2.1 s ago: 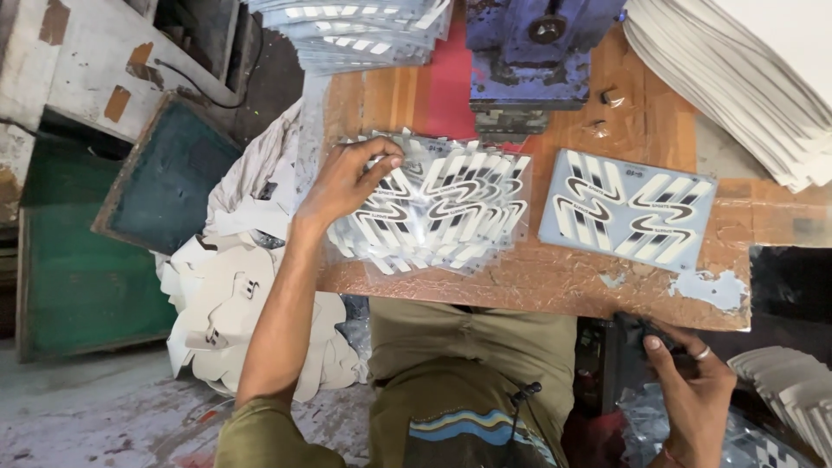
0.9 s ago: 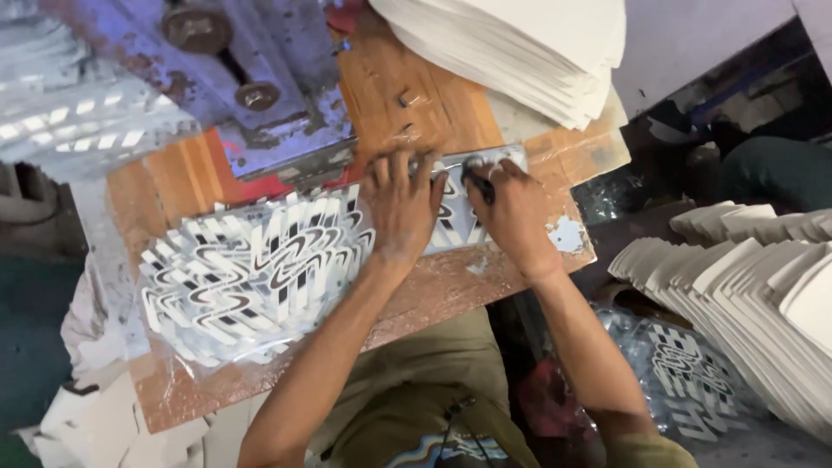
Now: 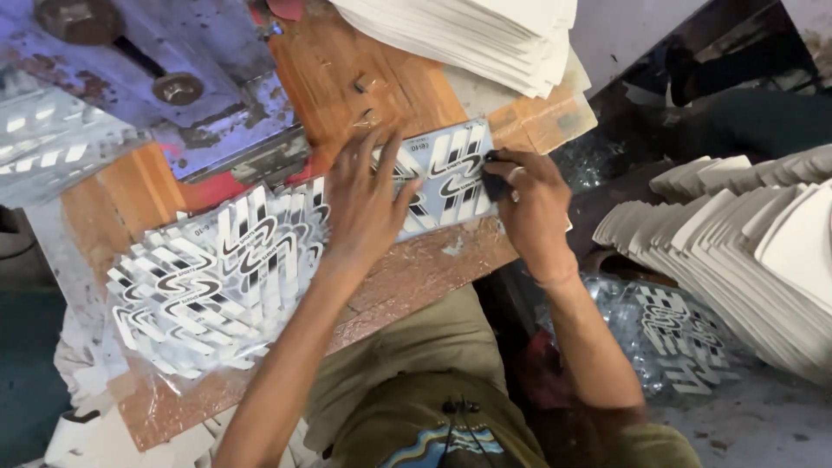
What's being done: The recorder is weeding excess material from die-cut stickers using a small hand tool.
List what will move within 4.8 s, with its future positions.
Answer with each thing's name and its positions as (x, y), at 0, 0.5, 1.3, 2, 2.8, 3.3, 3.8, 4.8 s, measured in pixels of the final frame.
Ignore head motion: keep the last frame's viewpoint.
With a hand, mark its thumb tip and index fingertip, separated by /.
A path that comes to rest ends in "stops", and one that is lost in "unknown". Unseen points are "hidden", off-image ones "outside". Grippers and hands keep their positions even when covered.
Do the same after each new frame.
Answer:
small black cloth: (495, 178) (491, 211) (540, 218) (450, 122) (479, 172) (476, 126) (523, 238) (444, 242)
printed sticker sheet: (426, 183) (432, 179) (222, 244) (218, 262) hidden hidden hidden hidden
printed sticker sheet: hidden hidden (432, 167) (423, 177) (225, 243) (225, 243) hidden hidden
printed sticker sheet: hidden hidden hidden hidden (425, 173) (427, 177) (327, 245) (225, 252)
left hand: (422, 182)/(395, 132) (420, 149)/(405, 133) (228, 228)/(207, 207) (421, 164)/(401, 128) (387, 196)/(364, 152) (420, 157)/(406, 131) (280, 242)/(267, 227) (415, 147)/(408, 139)
right hand: (502, 185)/(495, 162) (515, 217)/(487, 194) (556, 237)/(544, 207) (455, 144)/(448, 122) (496, 182)/(490, 154) (474, 137)/(467, 119) (536, 244)/(524, 218) (459, 248)/(444, 231)

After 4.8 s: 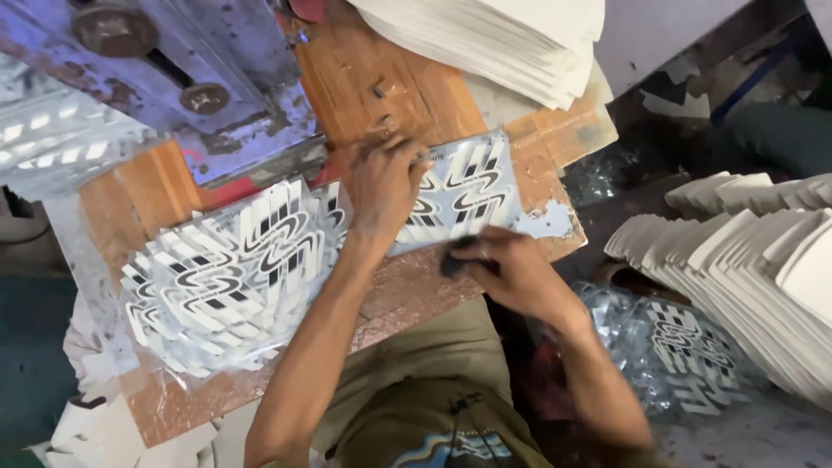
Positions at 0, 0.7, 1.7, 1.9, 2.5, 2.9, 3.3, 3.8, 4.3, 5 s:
small black cloth: (458, 257) (557, 257) (469, 232) (537, 255) (483, 242) (465, 217) (535, 266) (508, 169) (454, 130) (544, 251)
printed sticker sheet: (445, 192) (239, 261) (234, 269) hidden hidden hidden hidden hidden hidden hidden
printed sticker sheet: hidden (441, 185) (434, 191) (351, 253) (243, 247) (243, 247) hidden hidden hidden hidden
printed sticker sheet: hidden hidden hidden (452, 168) (447, 174) (445, 179) (440, 181) (233, 259) (233, 259) hidden
printed sticker sheet: hidden hidden hidden hidden hidden hidden hidden (443, 181) (429, 189) (239, 251)
left hand: (432, 162)/(426, 154) (209, 251)/(202, 218) (418, 159)/(399, 134) (309, 231)/(307, 220) (439, 160)/(419, 127) (436, 156)/(421, 137) (394, 188)/(411, 167) (411, 205)/(389, 156) (423, 168)/(407, 140) (234, 239)/(212, 209)
right hand: (473, 265)/(458, 247) (575, 273)/(569, 245) (479, 245)/(460, 228) (549, 266)/(540, 240) (497, 246)/(490, 228) (483, 229)/(465, 212) (545, 283)/(540, 260) (518, 179)/(516, 159) (463, 143)/(456, 125) (547, 259)/(546, 240)

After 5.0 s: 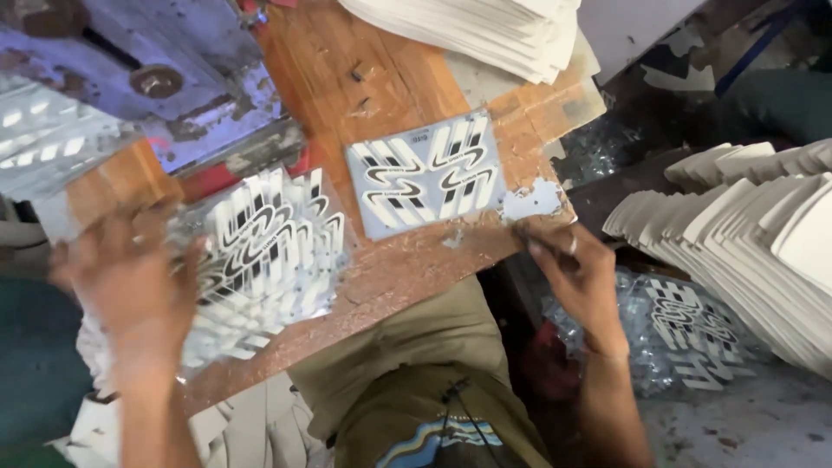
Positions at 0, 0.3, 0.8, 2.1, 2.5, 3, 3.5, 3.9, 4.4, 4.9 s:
small black cloth: (530, 242) (482, 193) (438, 222) (449, 239) (517, 201) (473, 140) (536, 253) (490, 180) (443, 157) (533, 260)
printed sticker sheet: (425, 175) (426, 174) (425, 180) (194, 270) hidden hidden hidden hidden hidden hidden
printed sticker sheet: hidden hidden hidden (424, 183) (207, 259) (207, 259) hidden hidden hidden hidden
printed sticker sheet: hidden hidden hidden hidden (426, 174) (425, 180) (317, 266) (215, 261) (215, 261) hidden
printed sticker sheet: hidden hidden hidden hidden hidden hidden (431, 170) (427, 188) (423, 185) (308, 250)
left hand: (214, 242)/(189, 213) (417, 161)/(391, 122) (407, 157)/(391, 141) (408, 164)/(396, 150) (290, 218)/(251, 181) (422, 165)/(401, 141) (251, 261)/(246, 249) (418, 190)/(388, 141) (420, 160)/(400, 138) (277, 258)/(274, 231)
right hand: (533, 249)/(532, 230) (494, 196)/(489, 179) (449, 235)/(433, 223) (463, 253)/(445, 240) (528, 211)/(523, 187) (463, 158)/(451, 140) (549, 265)/(541, 241) (503, 197)/(500, 176) (451, 179)/(450, 178) (542, 269)/(537, 248)

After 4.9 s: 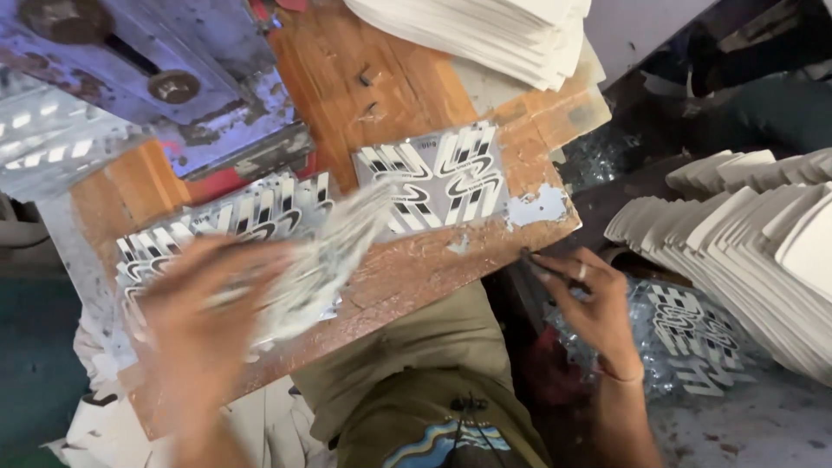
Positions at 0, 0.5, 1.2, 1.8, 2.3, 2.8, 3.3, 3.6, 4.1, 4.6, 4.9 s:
small black cloth: (534, 266) (479, 184) (464, 240) (408, 277) (366, 208) (356, 194) (440, 231) (506, 260) (475, 227) (438, 230) (531, 258)
printed sticker sheet: (312, 260) (200, 282) (200, 282) hidden hidden hidden hidden hidden hidden hidden hidden
printed sticker sheet: (432, 179) (420, 188) (406, 199) (185, 281) (193, 300) (193, 300) (193, 300) (193, 300) (193, 300) (193, 300) hidden
printed sticker sheet: hidden hidden hidden (294, 287) (294, 287) (294, 287) (294, 287) (375, 211) (419, 203) (417, 199) (251, 314)
left hand: (281, 268)/(279, 242) (419, 180)/(387, 138) (401, 183)/(400, 178) (160, 258)/(125, 227) (207, 241)/(136, 219) (210, 217)/(163, 215) (260, 239)/(193, 215) (379, 223)/(344, 174) (408, 209)/(382, 163) (401, 204)/(386, 168) (198, 303)/(189, 279)
right hand: (543, 276)/(539, 255) (489, 198)/(486, 191) (468, 254)/(455, 232) (429, 283)/(416, 269) (369, 206)/(371, 195) (359, 194)/(365, 184) unknown

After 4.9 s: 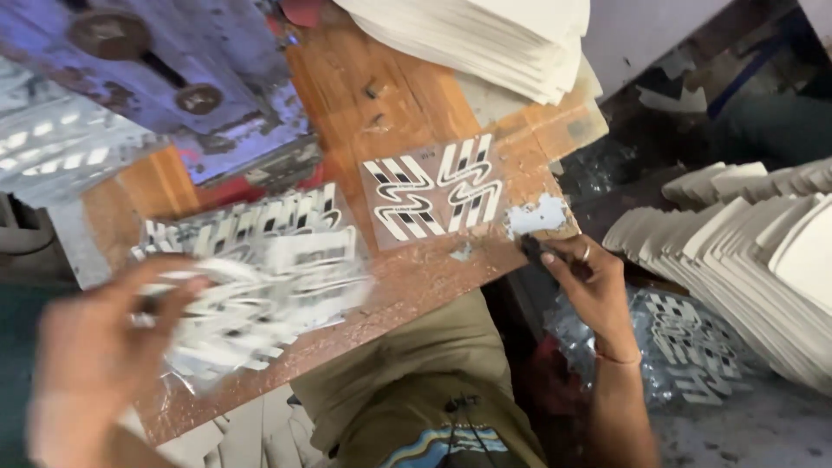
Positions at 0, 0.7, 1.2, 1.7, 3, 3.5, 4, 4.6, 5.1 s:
small black cloth: (534, 248) (456, 216) (515, 211) (522, 184) stops
thick stack of sticker sheets: hidden hidden hidden (262, 279) (265, 273) (274, 271) (251, 281) (377, 272) (437, 253)
printed sticker sheet: (260, 296) (230, 285) (230, 285) hidden hidden hidden hidden hidden hidden
printed sticker sheet: (432, 191) (428, 213) (387, 233) (259, 265) hidden hidden hidden hidden hidden
left hand: (211, 280)/(203, 257) (422, 217)/(396, 168) (363, 237)/(362, 213) (199, 269)/(183, 237) (246, 308)/(157, 299) (254, 304)/(165, 296) (251, 315)/(160, 308) (287, 348)/(168, 269) (404, 292)/(345, 236)
right hand: (541, 257)/(539, 243) (466, 234)/(466, 225) (506, 213)/(512, 210) (353, 273)/(359, 235) (322, 239)/(348, 196) (327, 253)/(331, 220) (284, 291)/(273, 248) (452, 281)/(449, 228) (487, 268)/(505, 207)

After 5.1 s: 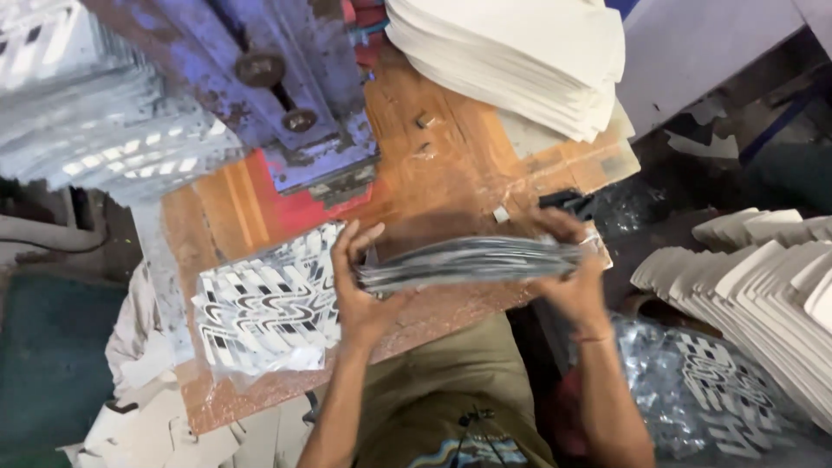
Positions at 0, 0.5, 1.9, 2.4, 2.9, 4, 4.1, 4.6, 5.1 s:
thick stack of sticker sheets: (468, 261) (457, 240) (478, 280) (482, 270) (465, 174) (462, 157) stops
loose stack of sticker sheets: (270, 309) (270, 309) (270, 309) (270, 309) (270, 309) (300, 308) (302, 315) (280, 352) (214, 379)
left hand: (436, 297)/(384, 239) (431, 265)/(390, 238) (460, 305)/(410, 254) (463, 293)/(418, 255) (452, 214)/(418, 187) (283, 324)/(211, 315) (284, 325)/(210, 316) (248, 352)/(157, 357) (220, 412)/(197, 399)
right hand: (515, 279)/(535, 222) (489, 260)/(504, 221) (504, 293)/(532, 241) (504, 278)/(524, 236) (493, 155)/(513, 137) (358, 283)/(376, 221) (359, 285)/(377, 224) (314, 327)/(308, 266) (261, 354)/(243, 277)

